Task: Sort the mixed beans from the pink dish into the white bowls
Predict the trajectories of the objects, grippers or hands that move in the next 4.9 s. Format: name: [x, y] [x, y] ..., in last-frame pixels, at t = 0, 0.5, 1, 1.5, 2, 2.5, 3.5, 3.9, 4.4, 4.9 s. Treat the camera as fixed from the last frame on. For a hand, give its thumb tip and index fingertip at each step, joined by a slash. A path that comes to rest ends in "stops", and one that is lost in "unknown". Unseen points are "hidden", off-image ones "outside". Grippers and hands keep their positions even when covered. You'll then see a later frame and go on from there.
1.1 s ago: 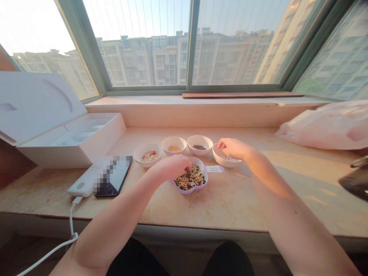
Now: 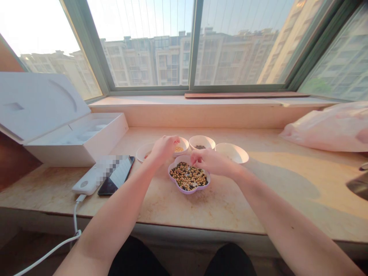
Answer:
white bean: hidden hidden [186, 163] [191, 153] [216, 139] [223, 147] hidden hidden hidden hidden
left hand: [176, 143]/[179, 145] [175, 146]/[175, 150] [175, 147]/[177, 150] [176, 146]/[179, 149] [185, 167]/[188, 173] [183, 169]/[186, 177] [183, 148]/[187, 152] [174, 145]/[177, 147] [175, 147]/[178, 149] [176, 147]/[180, 151]
right hand: [196, 164]/[192, 166] [194, 167]/[189, 172] [192, 164]/[187, 168] [188, 153]/[190, 153] [217, 142]/[215, 139] [226, 150]/[222, 150] [199, 158]/[195, 160] [196, 169]/[190, 173] [190, 173]/[184, 174] [190, 171]/[186, 173]

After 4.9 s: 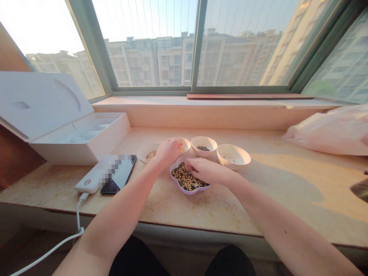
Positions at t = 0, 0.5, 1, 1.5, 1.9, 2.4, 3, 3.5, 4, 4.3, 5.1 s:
white bean: hidden [191, 173] [191, 173] [191, 173] [191, 173] hidden hidden hidden [189, 171] [191, 169] [211, 139]
left hand: [178, 148]/[181, 151] [179, 147]/[183, 149] [196, 149]/[198, 148] [180, 143]/[182, 148] [178, 146]/[179, 150] [179, 148]/[184, 149] [185, 149]/[186, 154] [186, 149]/[188, 154] [185, 149]/[188, 153] [185, 149]/[188, 152] [189, 171]/[189, 176]
right hand: [191, 172]/[188, 173] [189, 167]/[190, 168] [196, 145]/[201, 145] [201, 167]/[197, 168] [200, 173]/[193, 174] unknown

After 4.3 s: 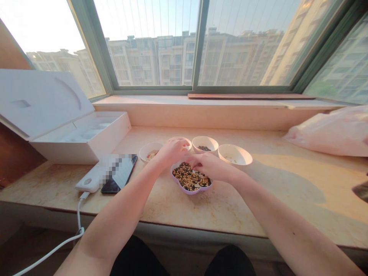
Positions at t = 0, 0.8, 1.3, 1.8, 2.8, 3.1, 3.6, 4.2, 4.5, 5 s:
white bean: [192, 169] [213, 139] [227, 149] hidden hidden hidden hidden hidden hidden hidden
black bean: hidden hidden hidden hidden hidden hidden hidden [191, 159] [205, 144] [205, 145]
left hand: [186, 149]/[189, 152] [190, 171]/[189, 176] [190, 177]/[191, 184] [190, 176]/[193, 182] [188, 157]/[200, 157] [179, 144]/[186, 144] [177, 147]/[180, 151] [178, 145]/[182, 145] [187, 160]/[190, 166] [190, 171]/[191, 178]
right hand: [196, 168]/[188, 171] [212, 142]/[212, 140] [231, 151]/[226, 150] [233, 153]/[225, 152] [220, 144]/[215, 144] [199, 166]/[193, 169] [198, 170]/[191, 175] [196, 161]/[193, 166] [207, 146]/[205, 148] [207, 145]/[204, 148]

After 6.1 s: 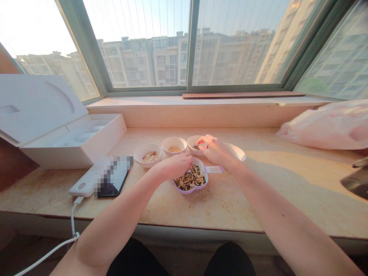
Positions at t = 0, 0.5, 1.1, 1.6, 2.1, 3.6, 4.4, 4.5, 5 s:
left hand: [189, 166]/[187, 171] [170, 146]/[172, 146] [173, 145]/[174, 147] [175, 147]/[178, 150] [177, 149]/[180, 150] [179, 149]/[182, 152] [180, 149]/[184, 151] stops
right hand: [201, 146]/[198, 147] [187, 166]/[182, 169] [176, 179]/[174, 180] [183, 174]/[178, 180] [185, 171]/[180, 172] unknown

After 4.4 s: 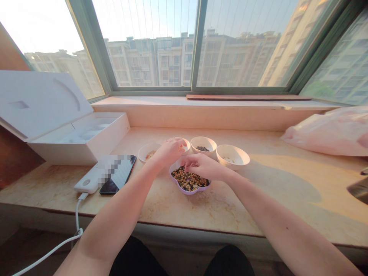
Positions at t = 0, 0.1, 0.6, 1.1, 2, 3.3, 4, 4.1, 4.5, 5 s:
black bean: hidden hidden [191, 156] [204, 142] hidden hidden hidden hidden hidden hidden
left hand: [184, 150]/[187, 151] [184, 150]/[187, 151] [184, 148]/[189, 151] [186, 172]/[190, 177] [190, 175]/[189, 182] [175, 144]/[179, 144] [178, 148]/[181, 153] [179, 149]/[181, 153] [180, 150]/[182, 154] [182, 148]/[186, 154]
right hand: [188, 171]/[182, 170] [188, 171]/[181, 168] [193, 158]/[187, 157] [209, 145]/[204, 144] [206, 147]/[203, 146] [201, 147]/[199, 148] [192, 178]/[185, 179] [190, 178]/[184, 179] [188, 175]/[186, 176] [194, 153]/[197, 149]

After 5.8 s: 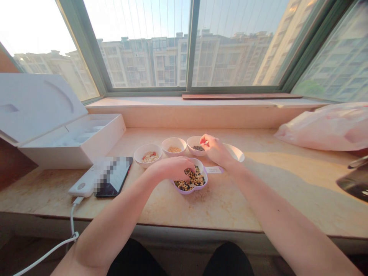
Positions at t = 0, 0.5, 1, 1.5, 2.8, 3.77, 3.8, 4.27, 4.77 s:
white bean: hidden hidden hidden hidden hidden [178, 166] [178, 166] [204, 140] [220, 153]
left hand: [187, 178]/[192, 179] [188, 175]/[193, 180] [185, 169]/[197, 173] [177, 146]/[185, 144] [175, 147]/[181, 147] [177, 148]/[182, 149] [177, 148]/[182, 149] [183, 160]/[187, 166] [187, 173]/[191, 180]
right hand: [203, 145]/[201, 146] [201, 146]/[198, 146] [200, 146]/[198, 146] [193, 152]/[191, 153] [188, 174]/[180, 174] [187, 171]/[177, 172] [187, 171]/[177, 172] [208, 144]/[203, 144] [227, 158]/[219, 155]

